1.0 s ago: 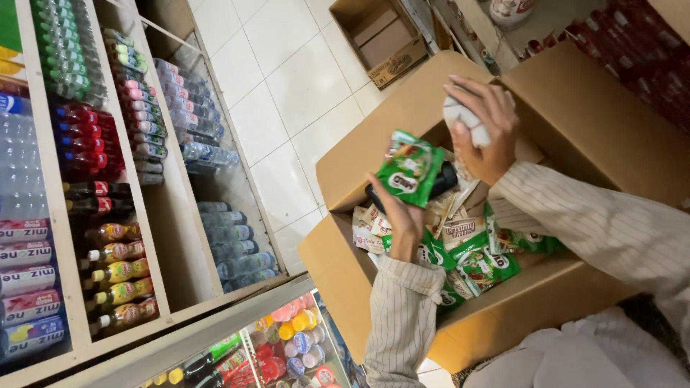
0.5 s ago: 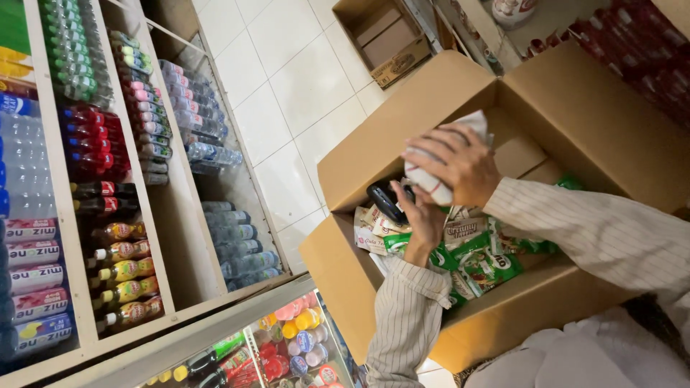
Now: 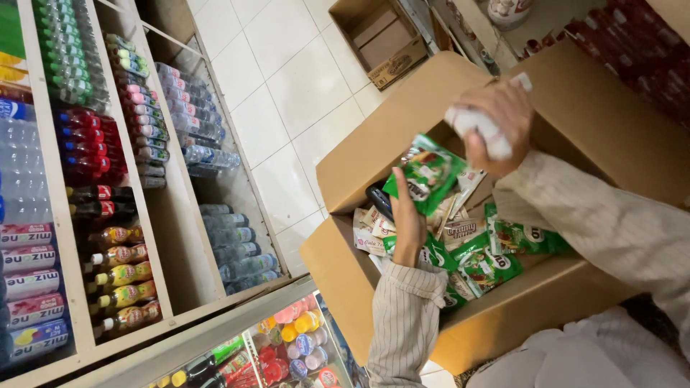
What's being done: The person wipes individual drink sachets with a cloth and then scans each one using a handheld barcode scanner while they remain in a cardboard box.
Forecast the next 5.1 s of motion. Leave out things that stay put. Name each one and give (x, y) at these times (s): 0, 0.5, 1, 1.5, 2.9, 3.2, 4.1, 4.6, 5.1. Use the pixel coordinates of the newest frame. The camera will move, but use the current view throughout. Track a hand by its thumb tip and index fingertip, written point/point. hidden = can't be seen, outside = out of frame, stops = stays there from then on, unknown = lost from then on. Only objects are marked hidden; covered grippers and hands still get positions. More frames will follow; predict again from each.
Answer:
green Milo sachet: (427, 174) (429, 176) (432, 179) (407, 177) hidden (450, 194) (432, 178) (421, 168) (379, 158)
white cloth with red stripes: (482, 127) (434, 164) (478, 115) (446, 162) (426, 163) (457, 132) (437, 152) (480, 124) (409, 171)
left hand: (398, 170)/(416, 158) (381, 190)/(415, 160) (407, 174)/(430, 155) (376, 169)/(377, 144) (381, 182)/(412, 151) (425, 178)/(442, 166) (388, 183)/(419, 156) (407, 167)/(412, 146) (355, 178)/(377, 157)
right hand: (471, 136)/(458, 115) (404, 199)/(398, 161) (473, 101)/(458, 113) (424, 181)/(417, 164) (402, 215)/(390, 163) (420, 160)/(420, 128) (403, 194)/(399, 156) (465, 139)/(457, 111) (403, 215)/(374, 182)

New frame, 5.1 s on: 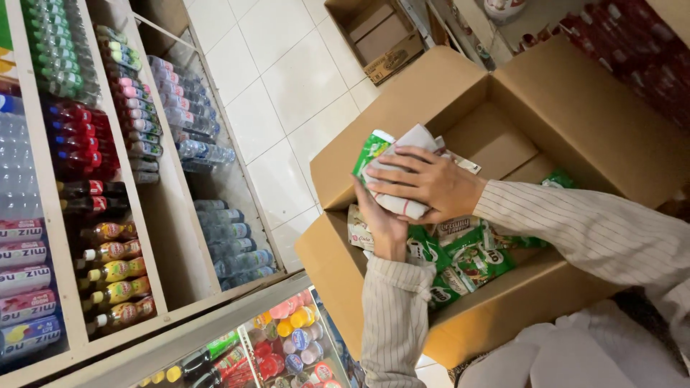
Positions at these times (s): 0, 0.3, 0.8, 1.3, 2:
green Milo sachet: (377, 158) (381, 161) (390, 154) (383, 168) (416, 186)
white cloth with red stripes: (408, 171) (416, 170) (439, 160) (438, 165) (437, 152)
left hand: (353, 179)/(376, 157) (363, 183)/(385, 156) (398, 167)/(379, 148) (376, 168)/(377, 149) (399, 178)/(422, 158)
right hand: (401, 216)/(372, 183) (408, 202)/(384, 172) (415, 160)/(406, 136) (409, 163)/(407, 149) (409, 184)/(408, 134)

